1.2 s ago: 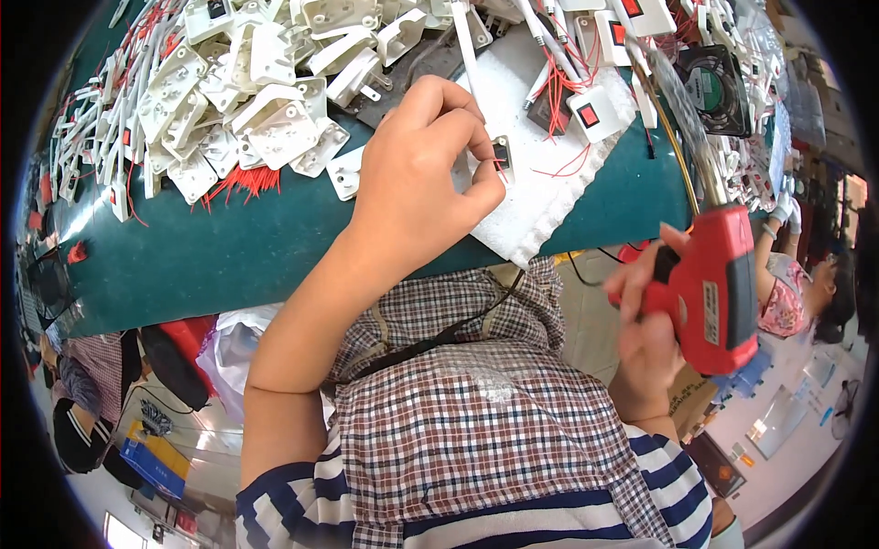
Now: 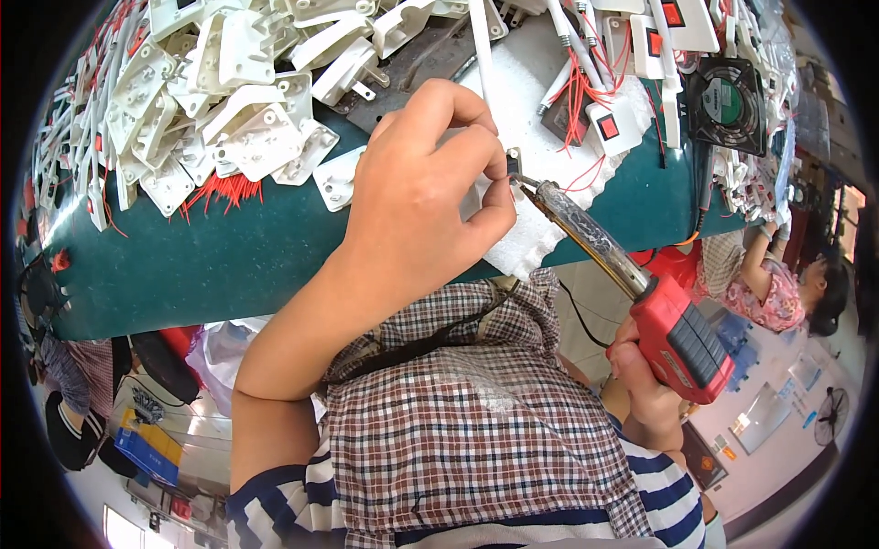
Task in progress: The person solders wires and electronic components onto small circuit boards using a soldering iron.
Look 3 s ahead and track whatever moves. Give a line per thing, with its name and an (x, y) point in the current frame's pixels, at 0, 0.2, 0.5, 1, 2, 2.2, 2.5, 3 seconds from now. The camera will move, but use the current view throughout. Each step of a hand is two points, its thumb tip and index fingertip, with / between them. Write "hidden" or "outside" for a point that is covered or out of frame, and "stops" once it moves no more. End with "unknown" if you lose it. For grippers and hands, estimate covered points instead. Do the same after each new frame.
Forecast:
red soldering gun: (659, 309) (657, 313) (663, 315) (662, 316) (678, 313) (684, 313) (688, 313) (686, 306)
right hand: (608, 355)/(618, 326) (608, 357)/(620, 328) (611, 355)/(625, 328) (610, 357)/(624, 329) (627, 346)/(637, 334) (630, 347)/(638, 335) (634, 345)/(638, 328) (634, 338)/(638, 323)

